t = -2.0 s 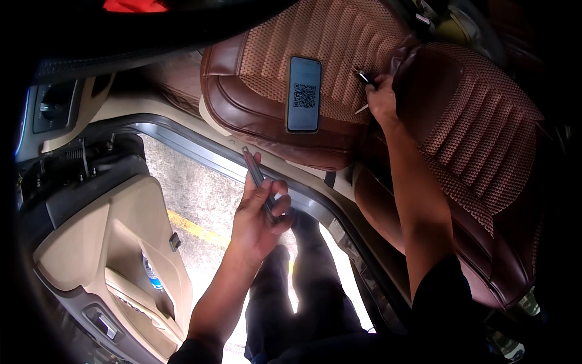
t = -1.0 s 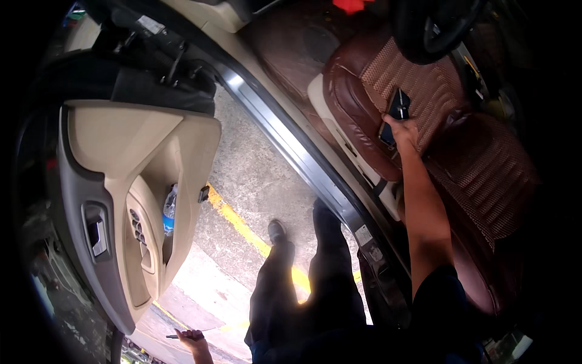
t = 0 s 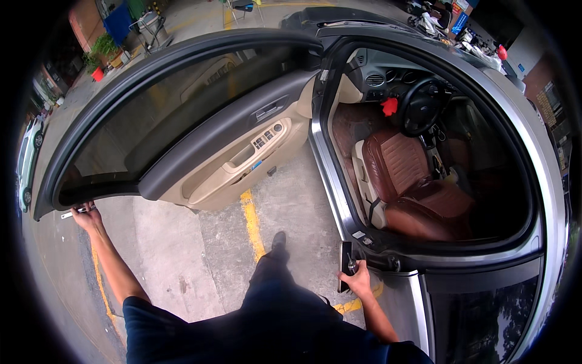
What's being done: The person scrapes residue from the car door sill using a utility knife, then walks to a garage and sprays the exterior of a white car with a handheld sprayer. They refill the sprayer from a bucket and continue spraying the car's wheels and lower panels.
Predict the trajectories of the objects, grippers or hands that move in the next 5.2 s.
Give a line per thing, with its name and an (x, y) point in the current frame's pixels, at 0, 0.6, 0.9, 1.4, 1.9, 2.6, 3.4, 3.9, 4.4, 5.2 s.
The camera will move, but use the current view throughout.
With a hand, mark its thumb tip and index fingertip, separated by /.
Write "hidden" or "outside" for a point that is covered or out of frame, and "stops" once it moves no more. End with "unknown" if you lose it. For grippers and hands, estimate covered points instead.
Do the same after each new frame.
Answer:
black smartphone: (346, 266) outside outside (105, 331) (68, 287) (42, 243) (35, 210) (33, 203) (32, 187) (34, 170)
black car key bunch: (353, 266) outside outside (129, 320) (96, 268) (44, 226) (38, 202) (38, 195) (59, 178) hidden
metal utility knife: (76, 212) outside (222, 356) (106, 322) (71, 289) (49, 246) (39, 217) (36, 210) (34, 193) (36, 176)
gray car door with beige inner panel: (205, 132) (333, 326) (377, 149) (377, 149) (377, 149) (377, 149) hidden hidden hidden hidden
left hand: (74, 203)/(77, 202) outside/(300, 360) (225, 362)/(241, 354) (107, 323)/(109, 312) (72, 292)/(73, 279) (48, 247)/(50, 235) (38, 217)/(41, 209) (36, 209)/(37, 201) (35, 193)/(36, 187) (36, 176)/(37, 172)
right hand: (338, 273)/(355, 267) outside/(313, 363) outside (128, 326)/(129, 316) (95, 269)/(96, 265) (45, 229)/(46, 228) (38, 206)/(39, 204) (38, 198)/(38, 195) (58, 178)/(60, 179) (60, 165)/(62, 165)

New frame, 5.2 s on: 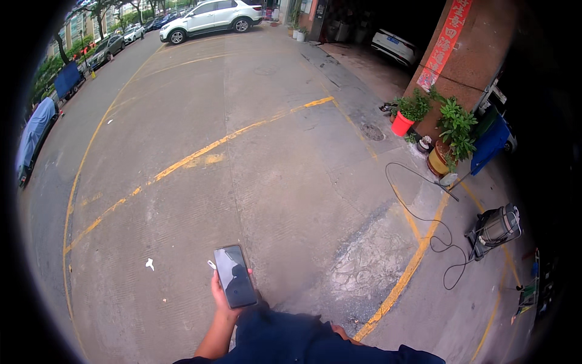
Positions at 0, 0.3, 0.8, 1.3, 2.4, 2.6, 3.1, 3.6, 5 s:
black smartphone: (235, 276) (244, 165) (286, 93) (320, 57) (334, 40) (337, 42) (331, 43) (333, 48) hidden
metal utility knife: (213, 266) (227, 154) (276, 86) (315, 53) (342, 46) (345, 46) hidden hidden hidden
left hand: (215, 270)/(236, 261) (229, 157)/(249, 155) (275, 87)/(287, 89) (314, 53)/(322, 56) (332, 39)/(336, 40) (336, 41)/(340, 43) (330, 42)/(331, 44) (334, 47)/(333, 50) (355, 37)/(354, 38)
right hand: (328, 328)/(327, 324) (318, 282)/(315, 283) (324, 150)/(320, 154) (324, 120)/(321, 121) (337, 43)/(334, 43) (345, 45)/(344, 46) (348, 68)/(349, 69) (357, 54)/(357, 55) (374, 48)/(374, 48)

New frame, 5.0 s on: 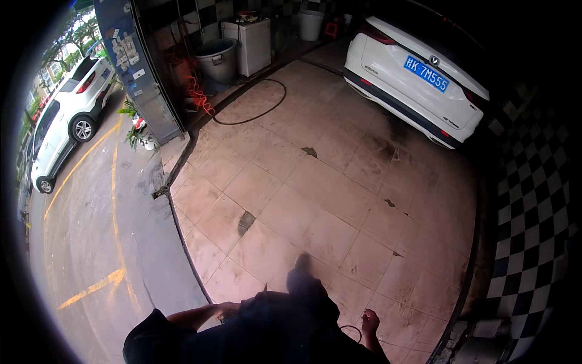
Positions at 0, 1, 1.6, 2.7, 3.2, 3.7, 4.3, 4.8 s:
white pump sprayer with yellow top: hidden hidden (292, 35) (292, 35) (292, 35) (292, 35) (306, 27) (324, 26)
left hand: (245, 308)/(247, 313) (267, 115)/(270, 123) (285, 77)/(284, 80) (293, 38)/(294, 39) (300, 29)/(298, 31) (305, 31)/(299, 33) (304, 22)/(301, 23) (323, 13)/(325, 14)
right hand: (363, 311)/(365, 307) (364, 158)/(364, 158) (318, 63)/(318, 62) (329, 43)/(329, 44) (326, 40)/(326, 41) (298, 34)/(297, 34) (306, 28)/(306, 29) (321, 24)/(322, 26)

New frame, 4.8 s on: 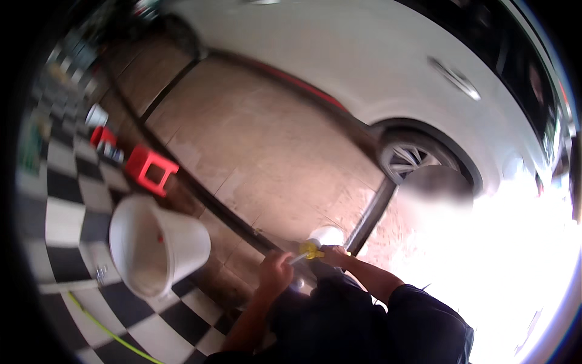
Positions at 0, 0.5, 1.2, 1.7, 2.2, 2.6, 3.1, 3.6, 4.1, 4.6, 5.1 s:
white pump sprayer with yellow top: (318, 245) (382, 241) (402, 231) (413, 239) (398, 221) (376, 213) (383, 234) (409, 234) (392, 236) (378, 208) (392, 235)
left hand: (285, 261)/(290, 252) (388, 216)/(403, 208) (320, 197)/(316, 193) (310, 199)/(306, 199) (306, 195)/(301, 196) (303, 193)/(298, 193) (288, 198)/(284, 199) (307, 199)/(304, 199) (277, 218)/(274, 218) (281, 214)/(278, 214) (295, 198)/(292, 199)
right hand: (315, 258)/(318, 253) (372, 248)/(376, 249) (412, 236)/(406, 241) (423, 241)/(416, 245) (410, 222)/(405, 227) (385, 209)/(381, 215) (390, 224)/(386, 230) (417, 237)/(412, 239) (396, 227)/(393, 232) (386, 212)/(386, 216) (399, 231)/(396, 236)

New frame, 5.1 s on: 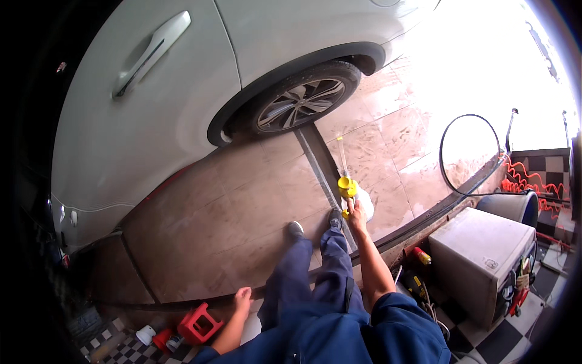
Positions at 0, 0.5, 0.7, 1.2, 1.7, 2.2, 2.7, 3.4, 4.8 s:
white pump sprayer with yellow top: (353, 195) (375, 193) (407, 185) (460, 130) (475, 75) (459, 21) outside outside outside
left hand: (249, 289)/(250, 288) (249, 261)/(248, 260) (280, 249)/(278, 249) (351, 191)/(348, 194) (418, 79)/(416, 82) (444, 64)/(442, 69) (424, 7)/(423, 11) outside outside
right hand: (349, 202)/(353, 205) (371, 198)/(375, 202) (404, 186)/(404, 192) (461, 132)/(460, 137) (477, 77)/(478, 83) (461, 22)/(462, 26) outside outside outside

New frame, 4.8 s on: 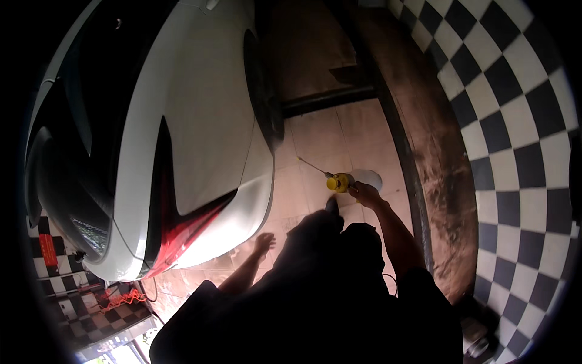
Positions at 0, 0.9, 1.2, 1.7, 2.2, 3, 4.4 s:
white pump sprayer with yellow top: (351, 182) (359, 66) (344, 52) (322, 42) (324, 63) (321, 57) (334, 80)
left hand: (272, 234)/(273, 234) (347, 53)/(348, 44) (336, 42)/(333, 36) (327, 77)/(321, 78) (381, 107)/(378, 110) (387, 111)/(384, 115) (397, 126)/(396, 130)
right hand: (349, 188)/(356, 187) (366, 77)/(370, 79) (351, 59)/(355, 60) (327, 40)/(330, 43) (327, 62)/(330, 62) (332, 53)/(336, 56) (336, 80)/(340, 81)

